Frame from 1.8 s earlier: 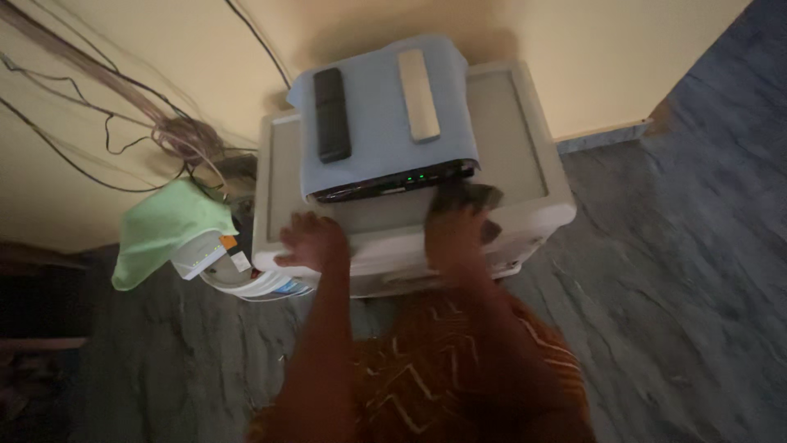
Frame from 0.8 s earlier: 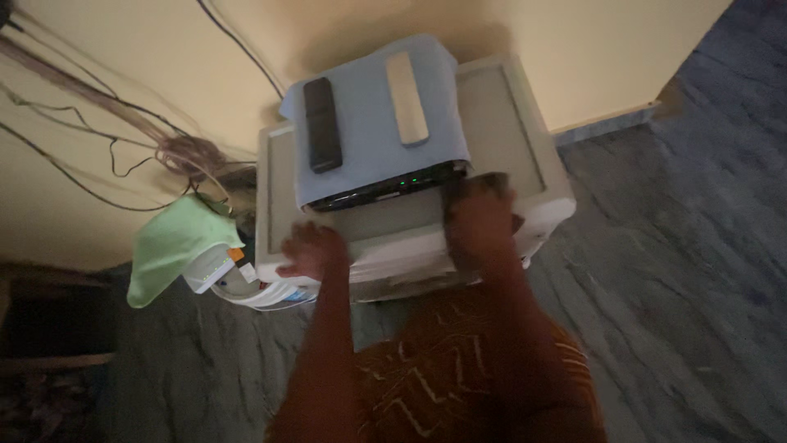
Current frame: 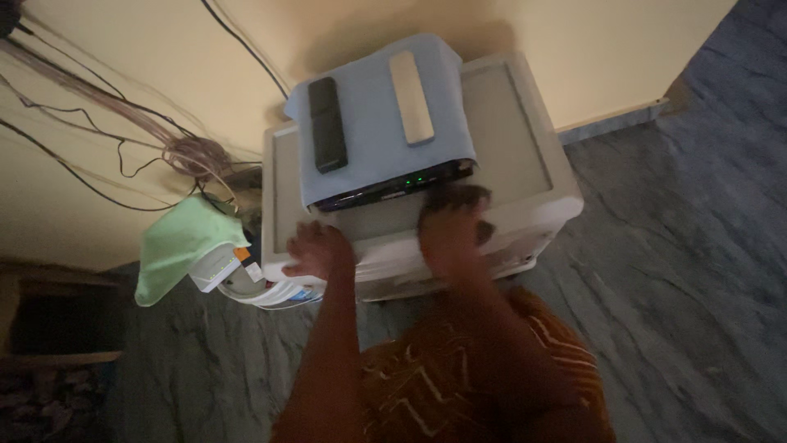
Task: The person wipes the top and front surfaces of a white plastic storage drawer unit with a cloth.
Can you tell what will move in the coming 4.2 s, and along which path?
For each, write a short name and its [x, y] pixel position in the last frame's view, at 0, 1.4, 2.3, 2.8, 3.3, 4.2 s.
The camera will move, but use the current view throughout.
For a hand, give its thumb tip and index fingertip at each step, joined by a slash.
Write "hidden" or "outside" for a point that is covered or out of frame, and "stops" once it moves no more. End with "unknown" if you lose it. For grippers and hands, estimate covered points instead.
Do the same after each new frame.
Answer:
dark grey wiping cloth: [455, 213] [475, 212] [406, 222] [509, 197] [444, 217] [400, 240]
right hand: [427, 239]/[437, 216] [448, 248]/[460, 213] [388, 248]/[393, 228] [482, 206]/[509, 182] [407, 238]/[422, 225] [490, 190]/[512, 165]

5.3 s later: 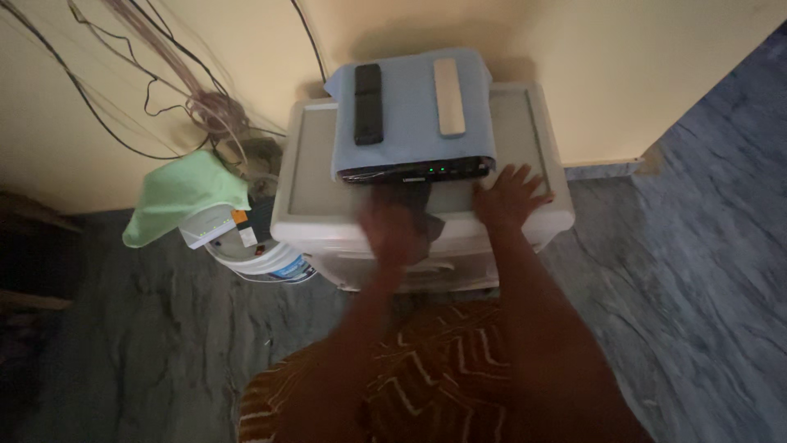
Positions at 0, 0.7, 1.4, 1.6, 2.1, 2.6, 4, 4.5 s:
dark grey wiping cloth: [406, 215] [325, 213] [386, 210] [419, 208] [440, 210] [377, 213] [427, 209] [432, 225]
left hand: [412, 210]/[399, 196] [342, 213]/[332, 203] [407, 217]/[394, 209] [439, 224]/[433, 213] [462, 231]/[457, 213] [400, 239]/[392, 223] [454, 215]/[438, 202] [335, 207]/[307, 209]

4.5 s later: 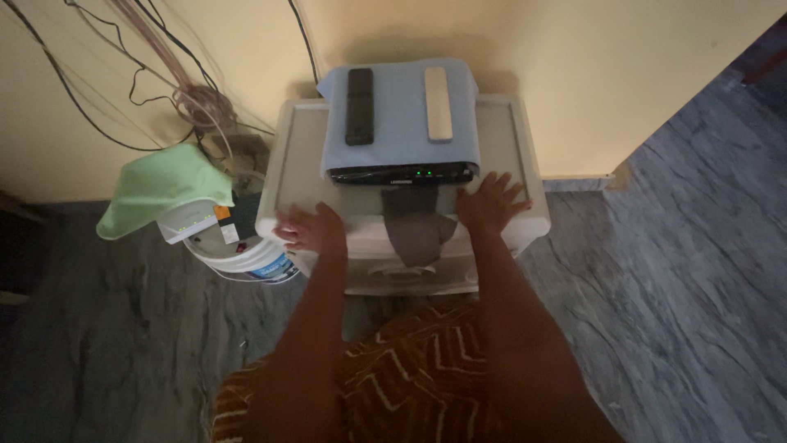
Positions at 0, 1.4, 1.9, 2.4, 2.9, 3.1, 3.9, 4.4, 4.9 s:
dark grey wiping cloth: [416, 225] [423, 208] [503, 212] [451, 216] [424, 214] [463, 211] [516, 162] [506, 126] [500, 134]
right hand: [461, 186]/[497, 171] [390, 228]/[408, 215] [486, 201]/[507, 199] [390, 224]/[414, 219] [387, 224]/[394, 230] [428, 201]/[441, 201] [480, 174]/[484, 147] [471, 142]/[470, 117] [484, 149]/[479, 129]

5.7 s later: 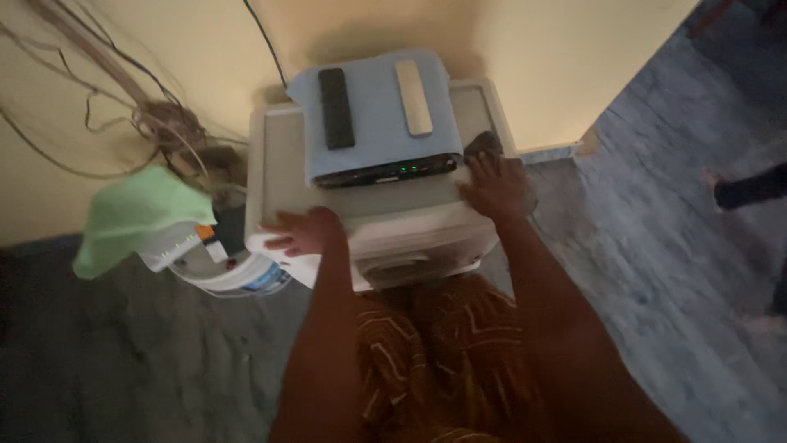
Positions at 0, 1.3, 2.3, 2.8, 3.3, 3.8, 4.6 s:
dark grey wiping cloth: [492, 162] [496, 171] [454, 215] [380, 233] [400, 225] [395, 229] [417, 225]
left hand: [307, 210]/[276, 212] [331, 228]/[310, 209] [335, 231]/[311, 208] [328, 239]/[318, 224] [385, 255]/[373, 225] [363, 257]/[358, 227] [410, 266]/[387, 221]
right hand: [458, 187]/[473, 158] [463, 195]/[478, 166] [415, 253]/[425, 208] [373, 282]/[358, 247] [416, 255]/[406, 246] [432, 272]/[425, 229] [442, 270]/[444, 228]

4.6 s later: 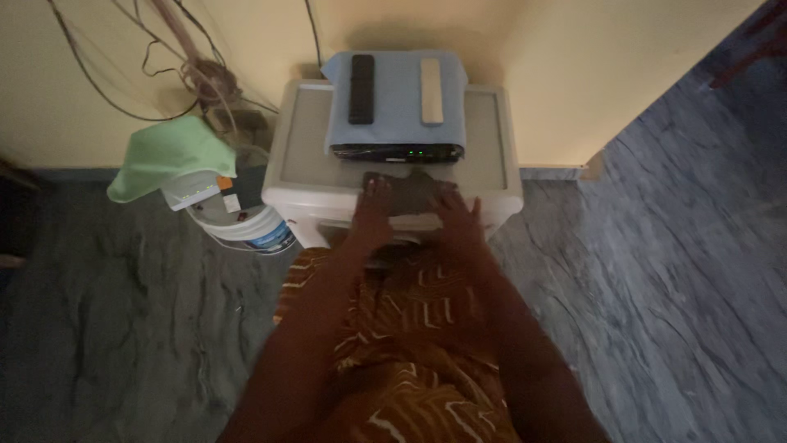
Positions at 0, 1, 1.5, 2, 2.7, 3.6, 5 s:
dark grey wiping cloth: [411, 193] [420, 194] [378, 195] [365, 190] [309, 179] [360, 178] [294, 174]
left hand: [398, 229]/[385, 186] [411, 240]/[401, 192] [352, 231]/[353, 191] [356, 207]/[361, 184] [323, 201]/[318, 172] [387, 203]/[380, 185] [323, 187]/[310, 166]
right hand: [425, 237]/[434, 200] [439, 232]/[443, 195] [406, 237]/[399, 198] [430, 207]/[443, 181] [424, 209]/[444, 177] [420, 213]/[442, 179] [424, 228]/[442, 178]

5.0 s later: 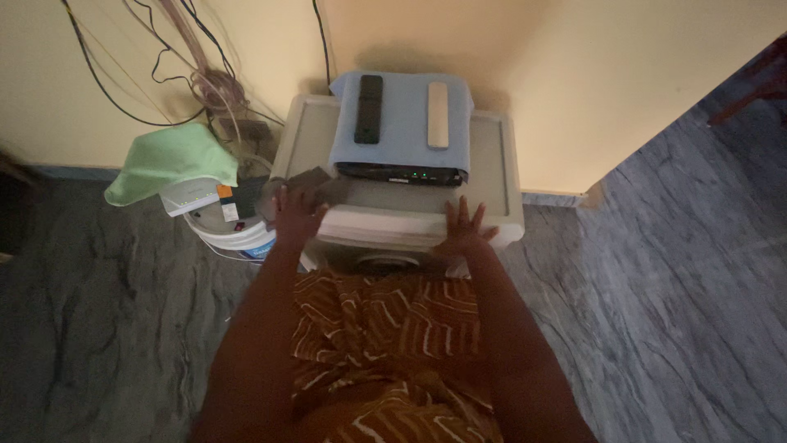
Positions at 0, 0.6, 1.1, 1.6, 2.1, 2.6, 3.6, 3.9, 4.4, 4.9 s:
dark grey wiping cloth: [300, 194] [380, 198] [408, 207] [350, 206] [306, 192] [359, 196] [413, 202] [413, 202] [413, 202] [438, 203]
left hand: [328, 208]/[316, 187] [407, 217]/[400, 204] [419, 254]/[426, 224] [368, 235]/[368, 207] [340, 212]/[333, 195] [401, 220]/[386, 190] [364, 192]/[358, 197] [308, 187]/[279, 185] stops
right hand: [428, 255]/[448, 205] [430, 255]/[448, 205] [428, 254]/[451, 225] [431, 256]/[449, 205] [431, 258]/[450, 206] [429, 259]/[449, 205] [429, 260]/[450, 211] [430, 261]/[448, 210] [414, 239]/[436, 196] [422, 224]/[431, 205]

